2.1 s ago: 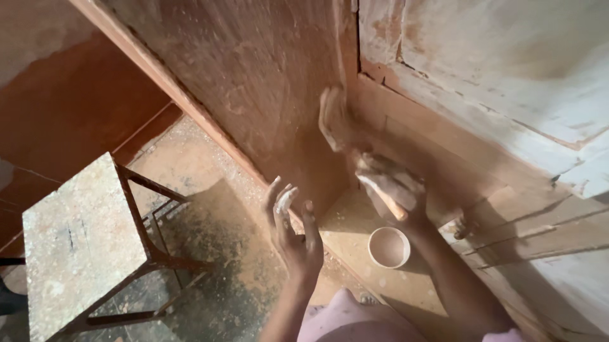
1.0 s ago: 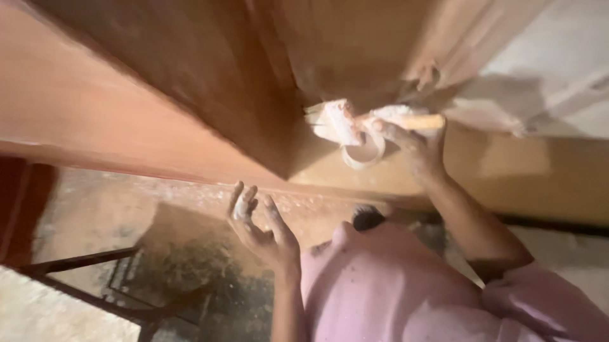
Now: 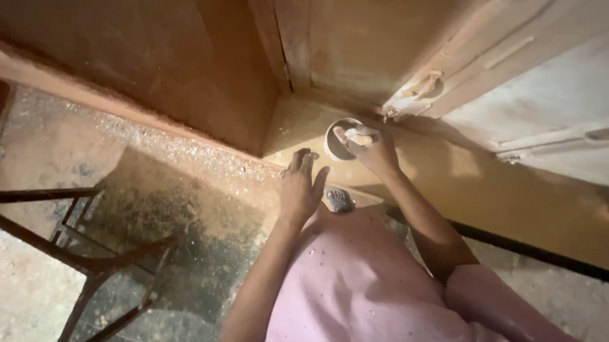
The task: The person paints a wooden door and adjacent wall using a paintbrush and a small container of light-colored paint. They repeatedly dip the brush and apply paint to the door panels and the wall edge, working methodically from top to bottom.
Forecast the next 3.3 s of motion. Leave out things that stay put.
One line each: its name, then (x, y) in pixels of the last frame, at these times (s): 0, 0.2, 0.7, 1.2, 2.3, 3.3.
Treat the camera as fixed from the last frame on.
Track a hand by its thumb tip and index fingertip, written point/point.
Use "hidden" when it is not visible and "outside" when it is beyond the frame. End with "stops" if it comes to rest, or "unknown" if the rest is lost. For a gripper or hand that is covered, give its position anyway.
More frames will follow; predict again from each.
wide paintbrush with wooden handle: (350, 137) (354, 130) (363, 132) (358, 165) (389, 160) (308, 64)
left hand: (326, 168)/(316, 154) (321, 169)/(311, 157) (303, 170)/(294, 160) (298, 169)/(289, 160) (296, 190)/(290, 179) (55, 220)/(6, 209)
right hand: (340, 134)/(349, 134) (350, 131)/(357, 128) (366, 142)/(365, 131) (363, 188)/(361, 175) (405, 163)/(413, 159) (357, 93)/(362, 83)

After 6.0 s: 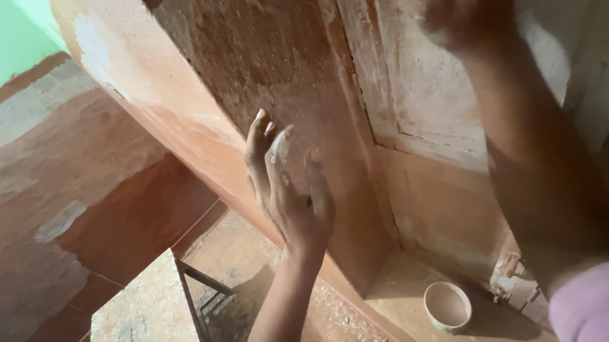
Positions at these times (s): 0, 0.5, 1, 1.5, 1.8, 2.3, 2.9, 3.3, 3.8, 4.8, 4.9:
wide paintbrush with wooden handle: hidden (372, 80) (351, 122) (349, 223) (363, 241) (354, 228) (382, 176) (379, 222) (375, 204) (377, 260) (367, 251)
left hand: (305, 151)/(286, 127) (297, 164)/(280, 142) (284, 195)/(269, 180) (283, 231)/(271, 220) (288, 236)/(277, 226) (304, 243)/(293, 232) (327, 240)/(314, 225) (329, 244)/(318, 229) (334, 247)/(323, 233) (316, 256)/(302, 245) (316, 257)/(302, 247)

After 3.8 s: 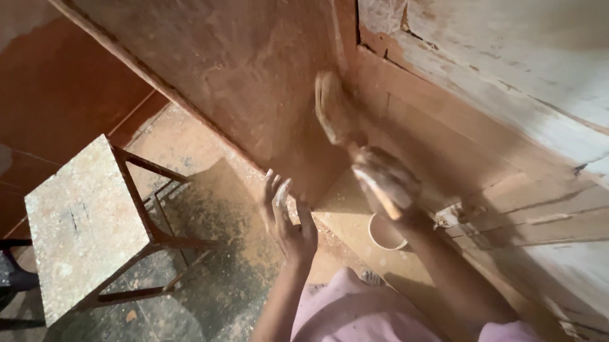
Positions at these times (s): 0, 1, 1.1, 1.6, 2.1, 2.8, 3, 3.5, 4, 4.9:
wide paintbrush with wooden handle: (355, 150) (346, 211) (337, 202) (318, 201) (328, 178) (343, 163) (344, 167) (352, 174) (356, 196) (361, 185)
left hand: (300, 196)/(288, 181) (278, 206)/(260, 195) (277, 207)/(260, 196) (276, 211)/(262, 199) (278, 219)/(269, 206) (293, 213)/(284, 200) (296, 210)/(288, 198) (307, 211)/(299, 199) (318, 208)/(311, 196) (312, 222)/(308, 212)
right hand: (359, 169)/(359, 162) (367, 230)/(350, 217) (361, 222)/(347, 207) (334, 220)/(328, 213) (336, 203)/(343, 195) (351, 183)/(353, 173) (344, 187)/(344, 181) (364, 192)/(359, 183) (360, 205)/(355, 199) (367, 201)/(366, 189)

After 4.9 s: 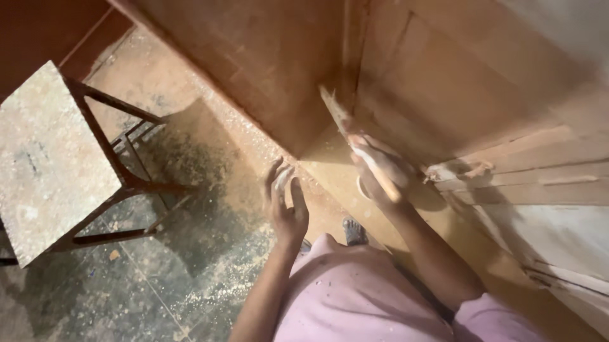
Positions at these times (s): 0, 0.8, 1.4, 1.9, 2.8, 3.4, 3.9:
wide paintbrush with wooden handle: (354, 141) (305, 161) (354, 153) (321, 174) (377, 176) (396, 187) (391, 187)
left hand: (294, 179)/(291, 168) (273, 183)/(267, 174) (293, 183)/(283, 168) (279, 182)/(271, 170) (285, 183)/(282, 174) (327, 205)/(327, 196) (338, 207)/(337, 198)
right hand: (358, 159)/(359, 146) (318, 174)/(317, 162) (357, 159)/(357, 149) (331, 181)/(329, 172) (382, 182)/(379, 173) (397, 185)/(400, 182) (386, 182)/(392, 181)

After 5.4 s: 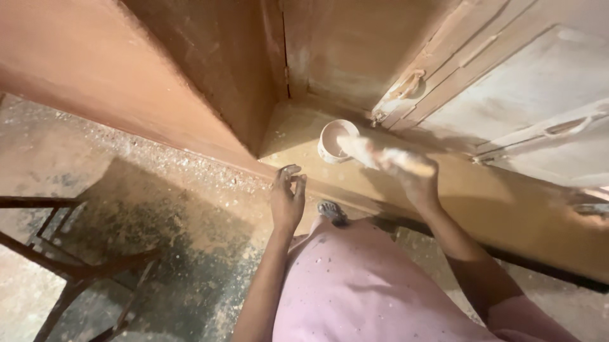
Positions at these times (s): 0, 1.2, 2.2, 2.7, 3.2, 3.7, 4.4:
wide paintbrush with wooden handle: (381, 157) (388, 164) (309, 81) (322, 49) (290, 94) (285, 94) (298, 53)
left hand: (304, 177)/(299, 170) (292, 188)/(288, 180) (260, 126)/(241, 111) (254, 127)/(232, 113) (242, 132)/(219, 123) (241, 139)/(216, 129) (252, 145)/(231, 133)
right hand: (389, 165)/(389, 156) (404, 163)/(405, 158) (318, 98)/(319, 86) (332, 74)/(332, 61) (314, 104)/(310, 96) (305, 113)/(302, 104) (304, 79)/(301, 70)

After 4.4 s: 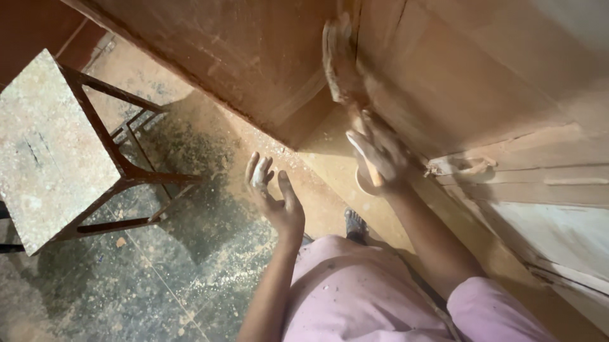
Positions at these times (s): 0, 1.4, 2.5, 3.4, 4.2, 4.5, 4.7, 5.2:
wide paintbrush with wooden handle: (354, 112) (309, 168) (346, 127) (356, 120) (353, 122) (312, 165) (324, 147) (327, 145)
left hand: (280, 173)/(266, 159) (277, 175)/(265, 162) (285, 177)/(273, 163) (285, 178)/(273, 164) (288, 180)/(278, 167) stops
right hand: (350, 136)/(349, 131) (328, 185)/(324, 177) (350, 142)/(348, 135) (355, 140)/(355, 131) (351, 137)/(350, 128) (316, 172)/(315, 165) (328, 155)/(326, 148) (328, 154)/(328, 147)

